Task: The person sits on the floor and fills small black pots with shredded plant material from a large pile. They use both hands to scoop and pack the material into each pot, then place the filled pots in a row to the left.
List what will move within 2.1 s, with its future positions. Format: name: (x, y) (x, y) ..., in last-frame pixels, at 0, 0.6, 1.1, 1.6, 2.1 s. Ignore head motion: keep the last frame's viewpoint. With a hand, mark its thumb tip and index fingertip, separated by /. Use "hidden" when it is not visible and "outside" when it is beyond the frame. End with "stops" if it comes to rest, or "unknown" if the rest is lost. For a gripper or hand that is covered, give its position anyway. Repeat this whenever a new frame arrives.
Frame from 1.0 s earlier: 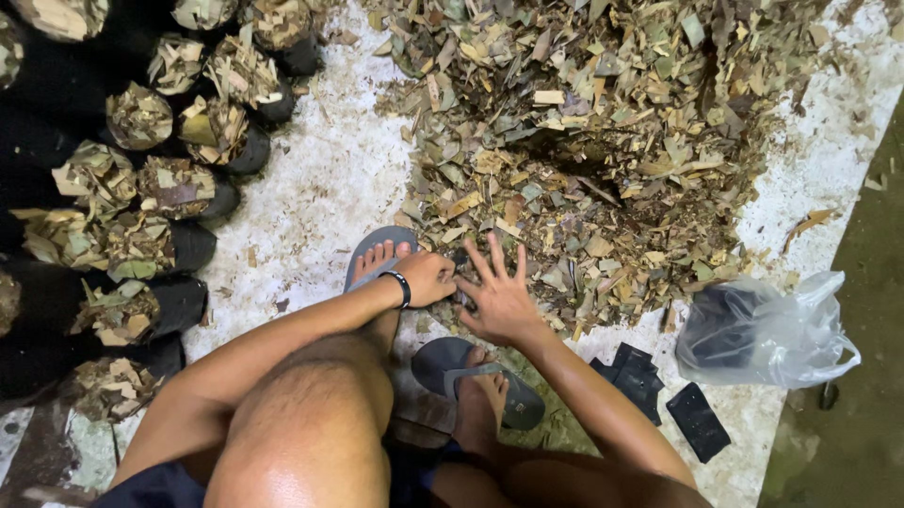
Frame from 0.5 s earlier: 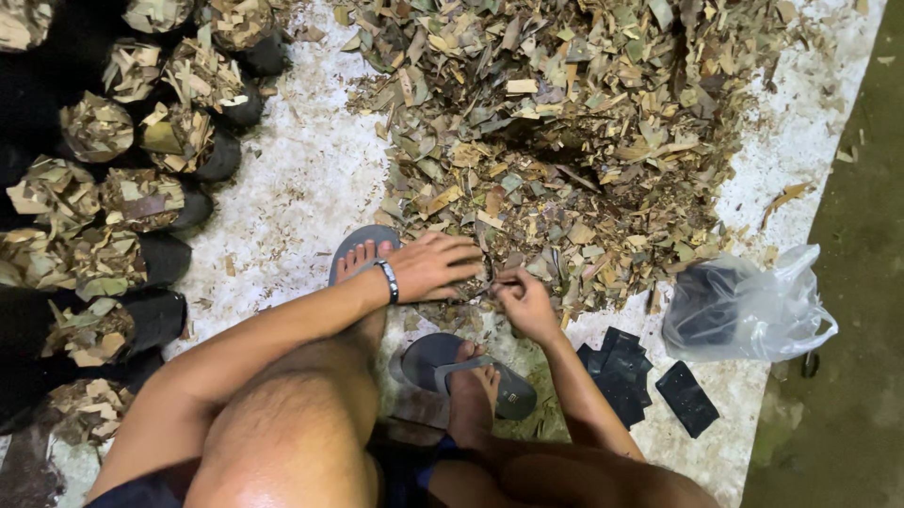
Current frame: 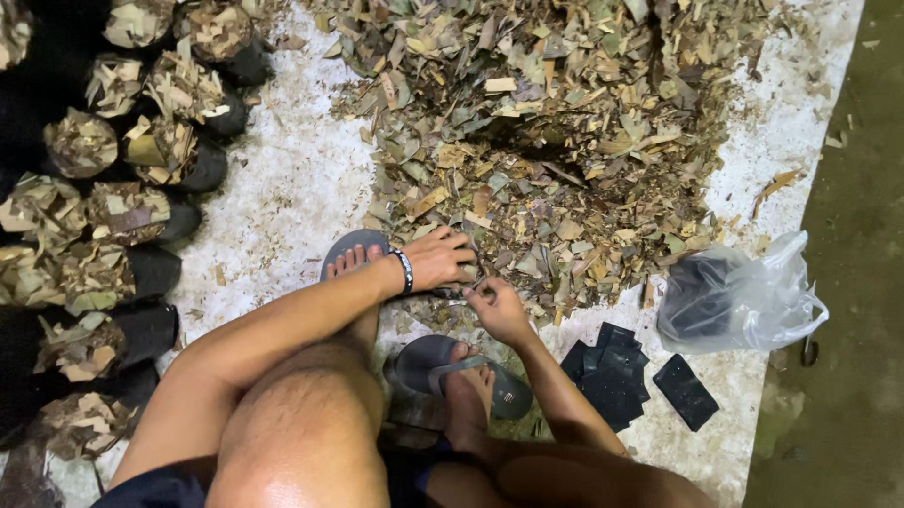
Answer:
left hand: (455, 282)/(469, 281) (455, 282)/(455, 281) (464, 292)/(472, 276) (443, 266)/(447, 250) (440, 268)/(449, 251)
right hand: (466, 294)/(476, 299) (464, 300)/(483, 266) (506, 258)/(546, 196) (509, 250)/(505, 232) (487, 285)/(490, 211)

